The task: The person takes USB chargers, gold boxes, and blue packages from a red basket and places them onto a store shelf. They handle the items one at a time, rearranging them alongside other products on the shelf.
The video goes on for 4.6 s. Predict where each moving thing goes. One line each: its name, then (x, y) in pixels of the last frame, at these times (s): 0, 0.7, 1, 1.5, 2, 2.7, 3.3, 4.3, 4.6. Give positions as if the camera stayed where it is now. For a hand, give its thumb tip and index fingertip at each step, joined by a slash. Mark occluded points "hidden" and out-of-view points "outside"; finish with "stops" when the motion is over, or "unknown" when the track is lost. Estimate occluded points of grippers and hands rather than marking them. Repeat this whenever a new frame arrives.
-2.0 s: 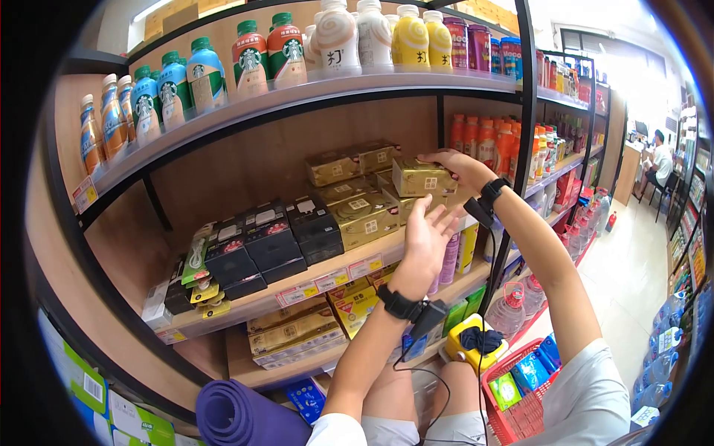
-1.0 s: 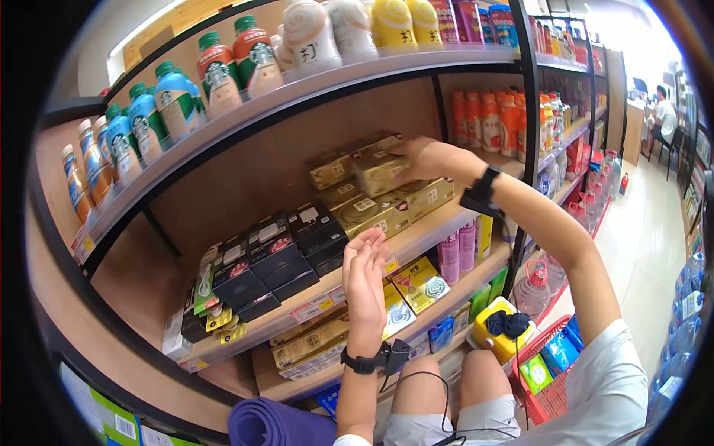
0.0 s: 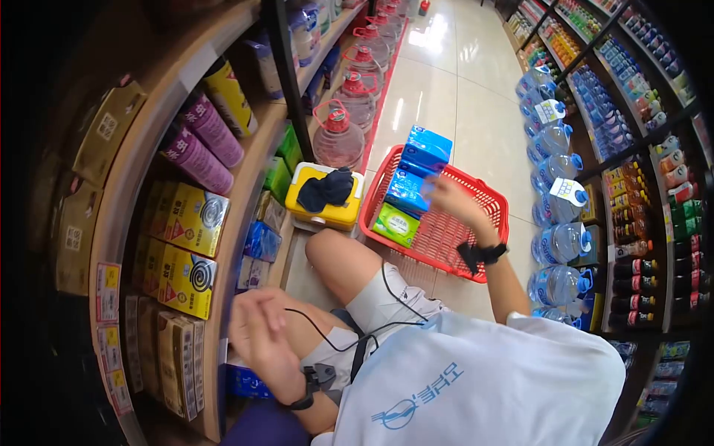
green tissue pack: (396, 224) (399, 223) (400, 217) (174, 133) (71, 84) (56, 118) (56, 118) (63, 108) (72, 106)
left hand: (249, 302)/(268, 298) (391, 225)/(383, 209) (396, 226)/(378, 195) (230, 274)/(86, 216) unknown
right hand: (421, 192)/(424, 182) (404, 224)/(400, 226) (410, 224)/(401, 223) (267, 208)/(260, 82) (92, 76)/(112, 43) (85, 128)/(103, 80) (85, 151)/(89, 59) unknown

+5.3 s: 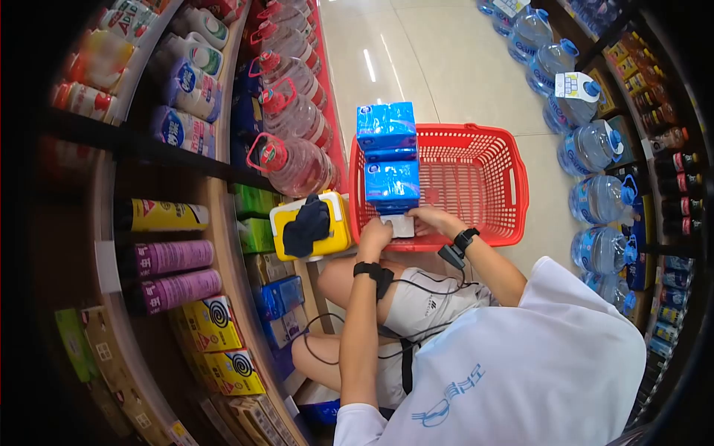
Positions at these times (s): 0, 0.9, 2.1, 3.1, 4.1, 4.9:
blue tissue pack with white end: (397, 225) (396, 232) (355, 323) (398, 273) (392, 174) (393, 180)
stack of blue tissue packs: (392, 184) (392, 184) (392, 184) (392, 184) hidden (401, 204)
left hand: (390, 220)/(380, 224) (373, 246)/(368, 249) (371, 347)/(318, 316) (364, 318)/(366, 296) (376, 186)/(373, 179) (361, 171)/(380, 174)
right hand: (407, 212)/(407, 220) (415, 279)/(416, 242) (368, 331)/(361, 261) (422, 274)/(415, 252) (408, 182)/(422, 159) (424, 161)/(406, 164)

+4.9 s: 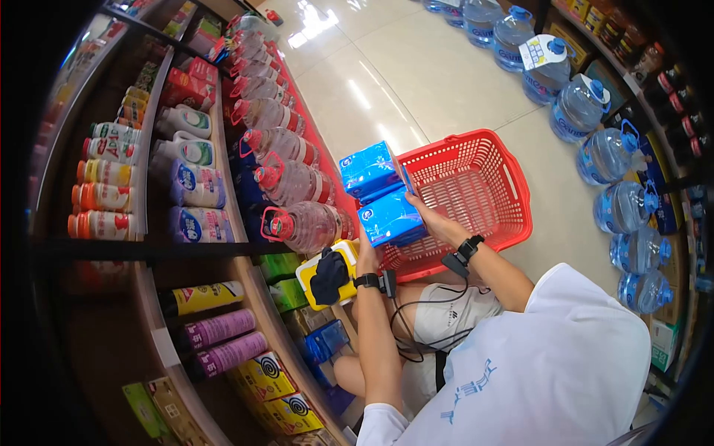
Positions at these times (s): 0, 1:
blue tissue pack with white end: (390, 216) (106, 373)
left hand: (360, 217)/(379, 214) (115, 420)/(101, 365)
right hand: (408, 194)/(398, 198) (62, 349)/(83, 338)

